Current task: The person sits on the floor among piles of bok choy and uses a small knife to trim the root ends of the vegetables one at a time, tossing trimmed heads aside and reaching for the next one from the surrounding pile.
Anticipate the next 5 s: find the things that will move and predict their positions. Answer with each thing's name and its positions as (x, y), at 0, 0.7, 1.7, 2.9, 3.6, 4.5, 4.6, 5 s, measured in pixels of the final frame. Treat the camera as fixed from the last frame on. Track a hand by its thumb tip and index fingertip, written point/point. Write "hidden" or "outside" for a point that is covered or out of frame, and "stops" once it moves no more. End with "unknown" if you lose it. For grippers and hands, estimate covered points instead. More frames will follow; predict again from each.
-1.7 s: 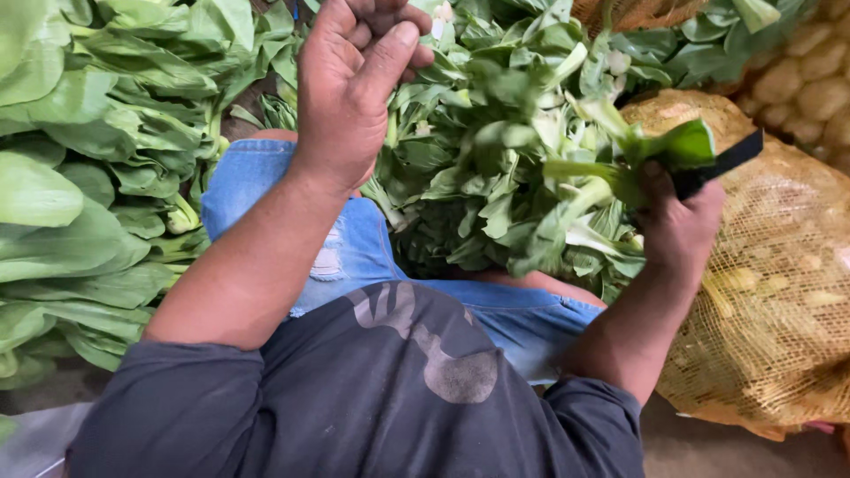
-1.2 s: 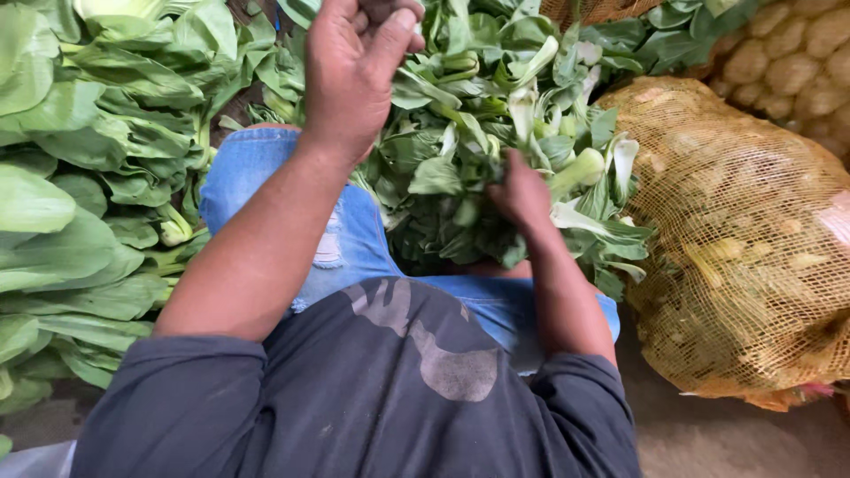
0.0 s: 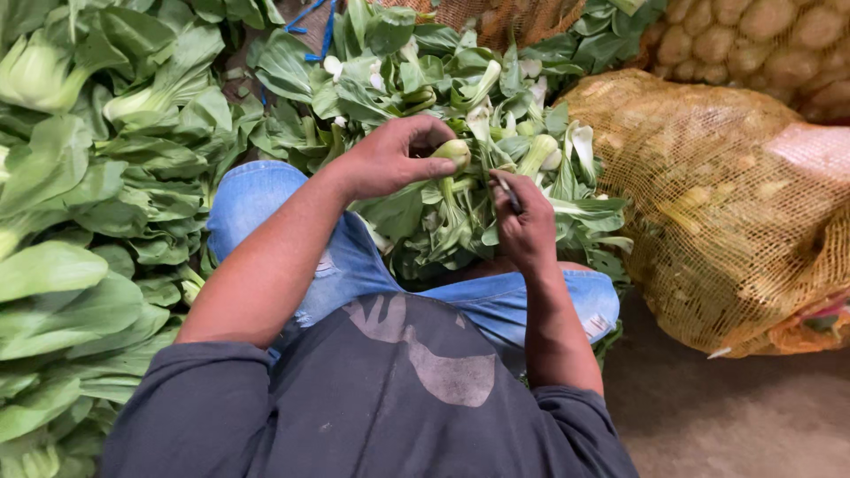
small knife with dark handle: (509, 195) (481, 181) (506, 104) (514, 157) (491, 179) (503, 166) (488, 182) (494, 134)
bunch of small bok choy: (450, 162) (458, 171) (451, 130) (453, 152) (440, 159) (441, 159) (444, 162) (442, 151)
left hand: (452, 168)/(454, 149) (449, 180)/(459, 161) (429, 162)/(446, 140) (455, 172)/(465, 141) (447, 177)/(451, 160) (444, 181)/(439, 153) (443, 179)/(437, 152) (451, 173)/(449, 131)
right hand: (498, 188)/(496, 172) (469, 181)/(466, 164) (476, 96)/(473, 108) (480, 165)/(482, 146) (492, 190)/(487, 163) (458, 187)/(462, 167) (460, 184)/(472, 172) (461, 159)/(463, 145)

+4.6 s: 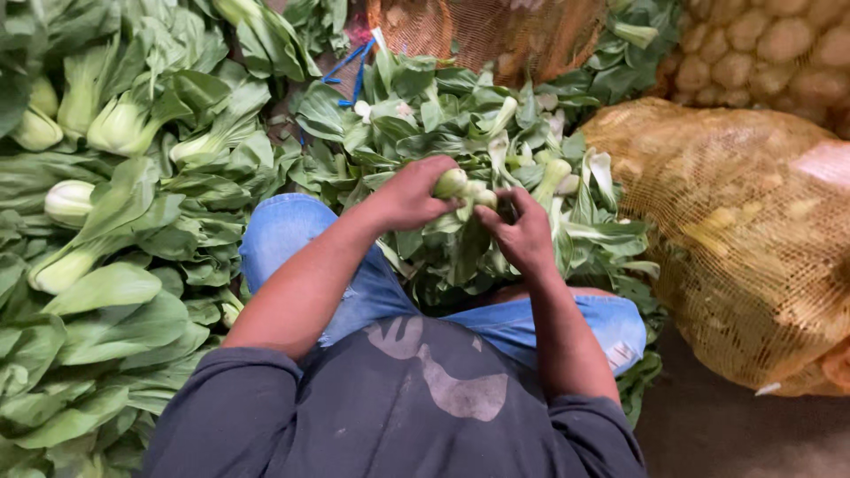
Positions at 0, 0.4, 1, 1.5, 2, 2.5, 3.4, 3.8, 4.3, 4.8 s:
small knife with dark handle: (506, 207) (509, 162) (429, 3) outside (441, 26) (388, 25) (476, 105) (464, 178) (469, 195) (513, 192)
bunch of small bok choy: (462, 190) (459, 179) (398, 149) (381, 166) (418, 180) (395, 184) (401, 198) (396, 247) (393, 235) (376, 220)
leafy bok choy with white base: hidden hidden outside outside outside outside (425, 147) (428, 223) (418, 209) (413, 217)
left hand: (461, 205)/(455, 180) (468, 199)/(465, 160) (432, 153)/(417, 128) (412, 167)/(396, 148) (445, 199)/(431, 163) (421, 192)/(406, 168) (418, 206)/(396, 150) (423, 256)/(401, 223) (411, 251)/(395, 215) (405, 248)/(400, 209)
right hand: (479, 210)/(491, 199) (478, 186)/(480, 173) (439, 20)/outside (413, 4)/outside (452, 37)/(454, 31) (398, 31)/(386, 11) (451, 119)/(446, 120) (440, 180)/(424, 186) (427, 217)/(432, 177) (493, 200)/(496, 171)

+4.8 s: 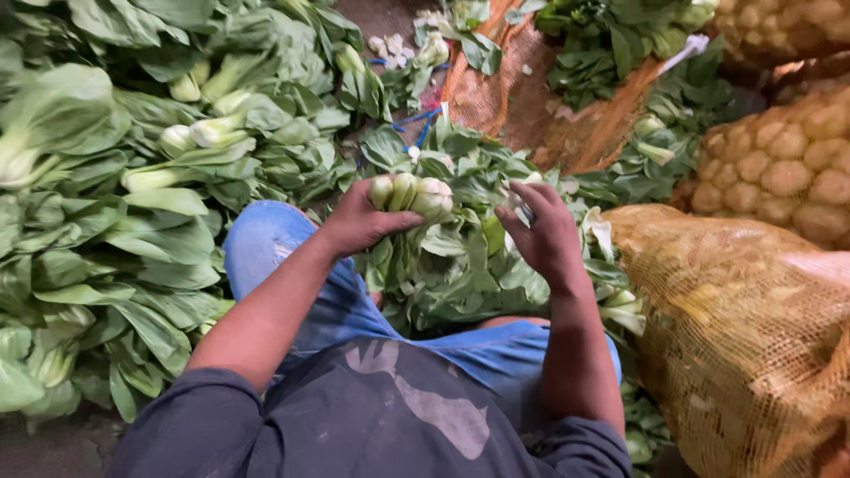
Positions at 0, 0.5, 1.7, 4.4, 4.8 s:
small knife with dark handle: (519, 207) (469, 226) (495, 191) hidden hidden
bunch of small bok choy: (402, 194) (403, 211) (409, 209) (367, 214) (306, 156)
leafy bok choy with white base: (432, 200) (434, 218) (428, 228) hidden hidden
left hand: (418, 223)/(423, 193) (419, 235)/(425, 215) (417, 220)/(423, 204) (375, 213)/(399, 214) (328, 168)/(285, 147)
right hand: (501, 210)/(509, 186) (482, 234)/(466, 205) (455, 221)/(443, 187) (424, 156)/(426, 144) unknown

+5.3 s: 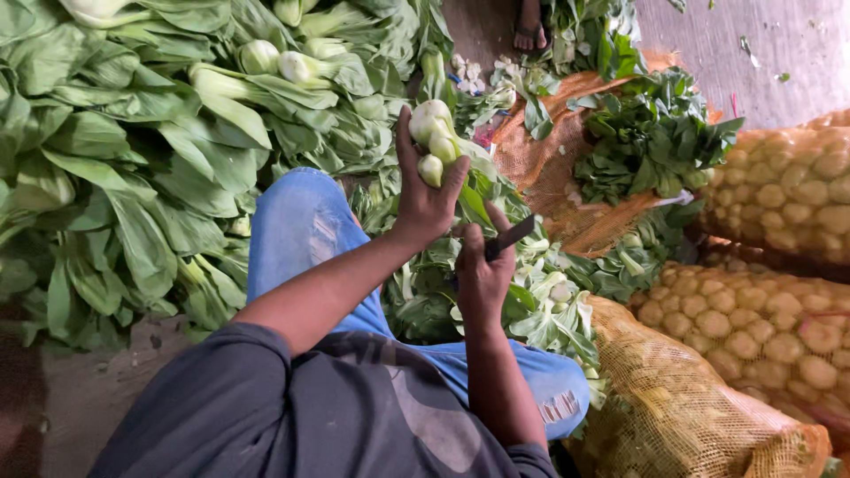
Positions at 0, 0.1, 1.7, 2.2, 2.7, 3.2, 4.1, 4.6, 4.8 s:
small knife with dark handle: (506, 239) (514, 238) hidden hidden (600, 300) (636, 370) (566, 343) (640, 273) (652, 189)
bunch of small bok choy: (441, 150) (431, 144) (406, 204) hidden hidden hidden hidden hidden hidden
left hand: (460, 159)/(404, 111) (453, 156)/(403, 113) (419, 221)/(420, 213) unknown

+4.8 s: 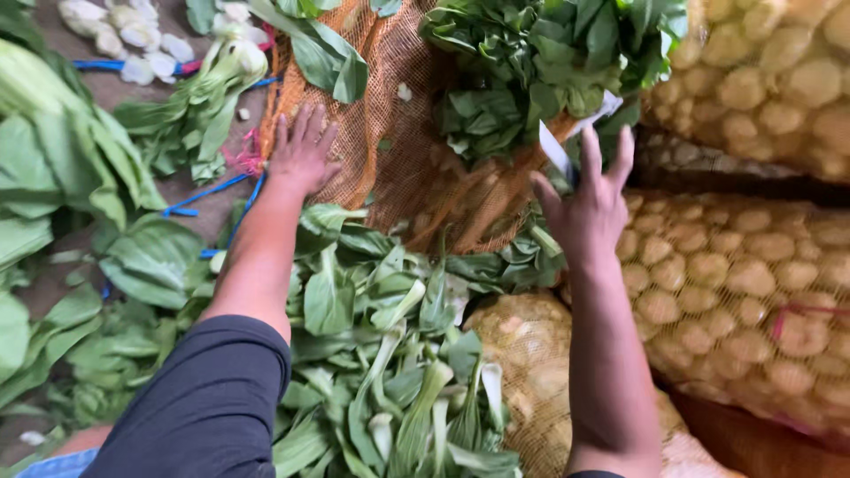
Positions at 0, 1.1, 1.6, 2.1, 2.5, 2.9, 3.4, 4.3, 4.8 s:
small knife with dark handle: (558, 157) (532, 76) hidden hidden hidden (449, 425) outside outside outside
large bundle of bok choy: (558, 60) (555, 76) (427, 197) (221, 453) (287, 476) (314, 467) stops
left hand: (355, 163)/(349, 101) (350, 171)/(343, 119) (333, 151)/(323, 85) (131, 416)/(99, 292) (221, 467)/(230, 411) outside/(178, 441) outside outside outside
right hand: (535, 187)/(590, 133) (541, 112)/(549, 76) (496, 250)/(514, 231) (304, 394)/(304, 360) (347, 422)/(347, 376) (399, 440)/(413, 395) outside outside outside

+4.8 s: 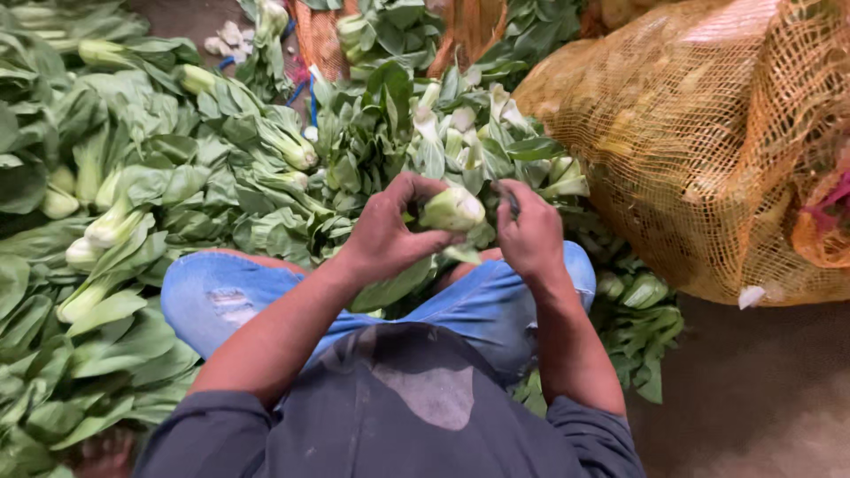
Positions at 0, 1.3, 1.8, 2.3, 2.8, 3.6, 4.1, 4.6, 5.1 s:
small knife with dark handle: (510, 199) (502, 205) (530, 178) (550, 158) (515, 164) (510, 175) (512, 152) (480, 193) (440, 211)
pale green bok choy head: (448, 212) (416, 225) (371, 183) (290, 142) stops
thick bok choy head: hidden hidden hidden hidden hidden (393, 207) (412, 198) (415, 161) (425, 179)
left hand: (455, 242)/(439, 194) (422, 201)/(435, 188) (321, 167)/(327, 162) (286, 143)/(269, 114) (390, 147)/(369, 112) (332, 204)/(309, 184) (410, 224)/(406, 174) (423, 191)/(400, 124) (429, 215)/(412, 149)
right hand: (501, 197)/(495, 177) (491, 208)/(491, 195) (497, 162)/(501, 142) (525, 160)/(545, 159) (493, 177)/(513, 135) (488, 184)/(500, 159) (514, 176)/(522, 150) (483, 196)/(480, 164) (466, 214)/(455, 188)

